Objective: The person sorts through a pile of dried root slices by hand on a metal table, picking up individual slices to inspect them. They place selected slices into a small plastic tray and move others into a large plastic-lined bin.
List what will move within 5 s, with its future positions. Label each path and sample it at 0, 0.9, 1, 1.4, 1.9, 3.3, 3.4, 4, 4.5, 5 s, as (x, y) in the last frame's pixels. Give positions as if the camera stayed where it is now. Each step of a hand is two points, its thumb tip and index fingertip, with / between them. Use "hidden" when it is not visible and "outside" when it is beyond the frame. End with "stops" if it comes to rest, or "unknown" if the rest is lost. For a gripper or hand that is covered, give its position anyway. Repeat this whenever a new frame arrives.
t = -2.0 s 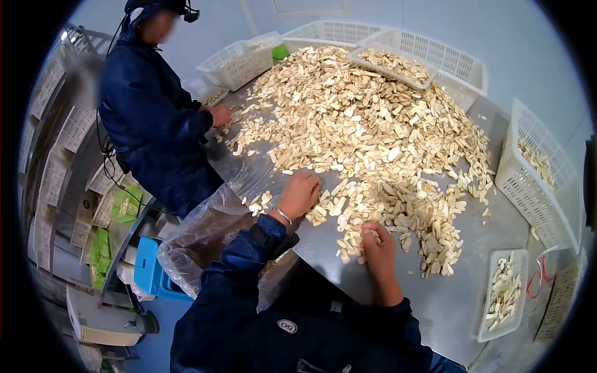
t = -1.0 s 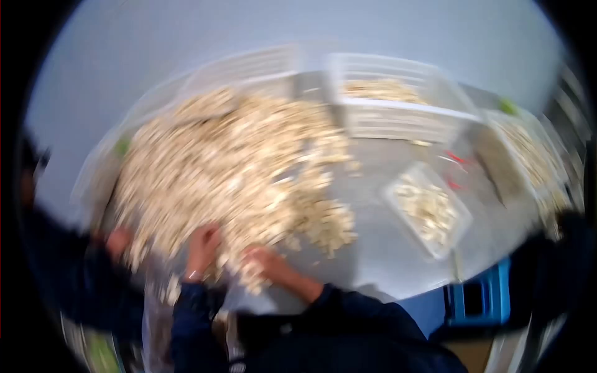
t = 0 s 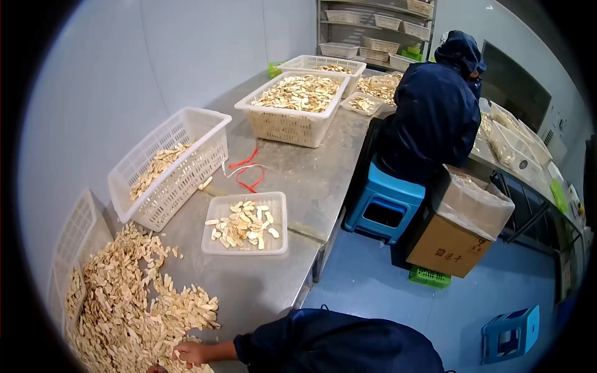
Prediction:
handful of dried root slices: hidden hidden hidden hidden (185, 344) (188, 363) stops
pale oval root slice: hidden (169, 353) (169, 353) (173, 355) (167, 354) outside outside hidden hidden hidden
left hand: (156, 367)/(158, 368) (170, 356)/(167, 348) (170, 356)/(167, 348) (170, 357)/(170, 352) (168, 358)/(166, 354) outside outside outside outside outside
right hand: (178, 357)/(176, 359) (173, 352)/(180, 358) (174, 353)/(178, 356) (175, 353)/(174, 353) (179, 349)/(178, 347) (183, 364)/(179, 364) stops

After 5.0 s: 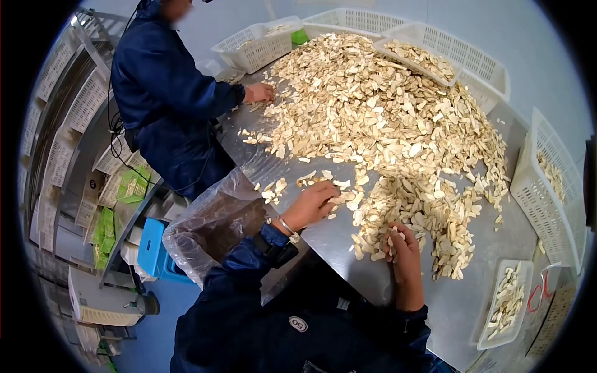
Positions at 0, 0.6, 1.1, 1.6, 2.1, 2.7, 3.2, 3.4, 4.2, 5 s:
left hand: (335, 206)/(339, 194) (315, 187)/(314, 185) (317, 186)/(321, 185) (329, 194)/(327, 193) (345, 190)/(347, 189) (357, 176)/(349, 185) (406, 107)/(400, 118) (411, 190)/(410, 194) (310, 207)/(307, 202) (346, 198)/(345, 188)
right hand: (394, 232)/(390, 226) (392, 233)/(388, 226) (392, 233)/(388, 229) (391, 234)/(388, 229) (389, 233)/(385, 230) (388, 234)/(382, 231) (395, 232)/(387, 229) (406, 226)/(390, 226) stops

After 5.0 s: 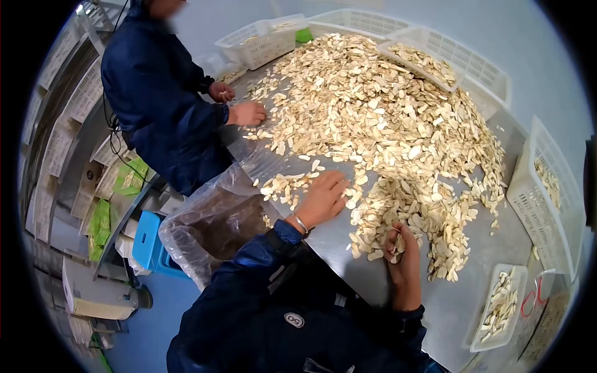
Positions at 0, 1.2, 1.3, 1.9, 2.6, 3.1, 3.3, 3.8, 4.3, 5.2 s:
handful of dried root slices: (397, 245) (389, 248) (389, 246) hidden hidden hidden hidden (397, 244) (395, 245) (507, 294)
flat cream root slice: hidden (363, 195) (368, 201) (387, 229) (391, 225) (393, 225) hidden hidden hidden hidden
small pale root slice: hidden hidden hidden hidden hidden hidden hidden hidden (347, 179) (344, 201)
left hand: (345, 197)/(345, 187) (359, 201)/(360, 198) (366, 207)/(368, 203) (381, 228)/(386, 227) (388, 230)/(389, 229) (385, 226)/(388, 225) (382, 227)/(384, 228) (356, 201)/(359, 198) (342, 180)/(344, 178) (337, 206)/(343, 196)
right hand: (405, 228)/(395, 225) (392, 232)/(385, 227) (390, 232)/(387, 228) (390, 232)/(388, 226) (392, 231)/(394, 227) (399, 229)/(397, 228) (403, 228)/(399, 227) (405, 228)/(403, 222) (401, 229)/(396, 228) (507, 277)/(518, 272)

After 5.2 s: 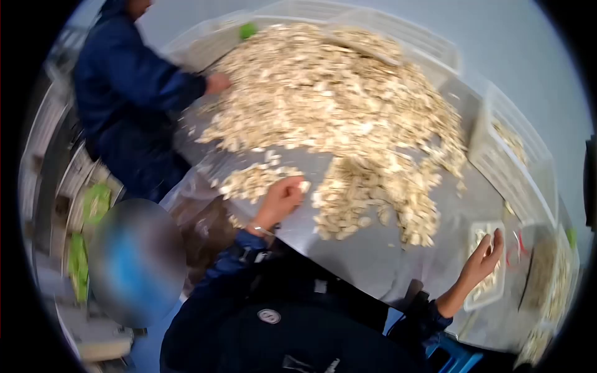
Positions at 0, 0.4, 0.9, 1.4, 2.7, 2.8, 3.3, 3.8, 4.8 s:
small pale root slice: (304, 186) (313, 211) hidden hidden hidden hidden hidden hidden hidden
small pale root slice: hidden hidden hidden hidden hidden hidden (289, 181) (314, 188) (327, 205)
left hand: (298, 192)/(302, 181) (313, 218)/(311, 216) (283, 215)/(282, 216) (281, 214)/(281, 206) (286, 173)/(284, 170) (284, 171)/(284, 165) (289, 185)/(289, 177) (315, 190)/(314, 193) (325, 207)/(325, 205)
right hand: (484, 233)/(495, 227) (315, 214)/(316, 207) (357, 79)/(349, 84) (326, 179)/(323, 177) (351, 197)/(350, 194) (350, 197)/(349, 194) (348, 197)/(345, 195) (338, 202)/(337, 197) (332, 204)/(327, 203)

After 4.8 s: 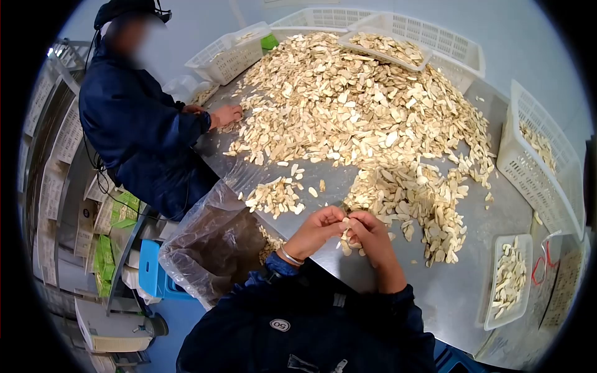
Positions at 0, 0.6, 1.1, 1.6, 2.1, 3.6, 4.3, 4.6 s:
long pale root slice: hidden hidden hidden (390, 190) (392, 196) (301, 198) (295, 211) hidden
left hand: (344, 224)/(344, 221) (361, 215)/(360, 215) (386, 184)/(392, 179) (382, 185)/(386, 188) (385, 197)/(388, 198) (295, 206)/(293, 207) (286, 212)/(283, 209) (289, 201)/(284, 195)
right hand: (352, 220)/(347, 219) (383, 206)/(379, 204) (420, 202)/(416, 200) (400, 202)/(395, 200) (393, 205)/(389, 202) (357, 205)/(351, 206) (368, 209)/(362, 209) (374, 207)/(370, 206)

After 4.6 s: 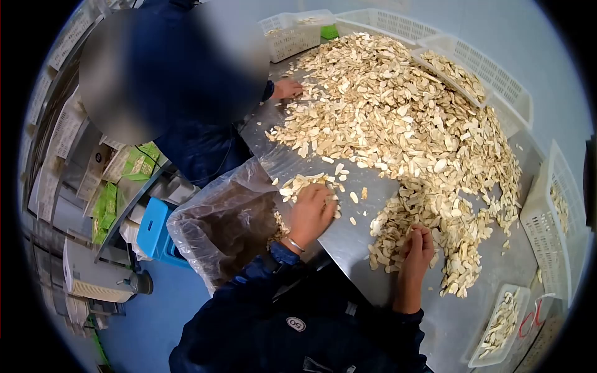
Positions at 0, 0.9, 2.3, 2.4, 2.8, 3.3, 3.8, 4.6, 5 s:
yellowish root slice: hidden hidden hidden hidden hidden (383, 191) (398, 220) (372, 202) hidden
left hand: (334, 203)/(332, 196) (387, 213)/(391, 201) (359, 188)/(361, 186) (357, 188)/(359, 186) (392, 206)/(397, 195) (377, 192)/(379, 192) (391, 213)/(394, 212) (368, 204)/(369, 199) (377, 208)/(378, 199)
right hand: (416, 230)/(413, 228) (419, 231)/(419, 221) (415, 231)/(411, 227) (414, 230)/(411, 227) (413, 231)/(410, 227) (411, 232)/(409, 226) (407, 231)/(409, 224) (401, 233)/(402, 228) (408, 231)/(406, 226)

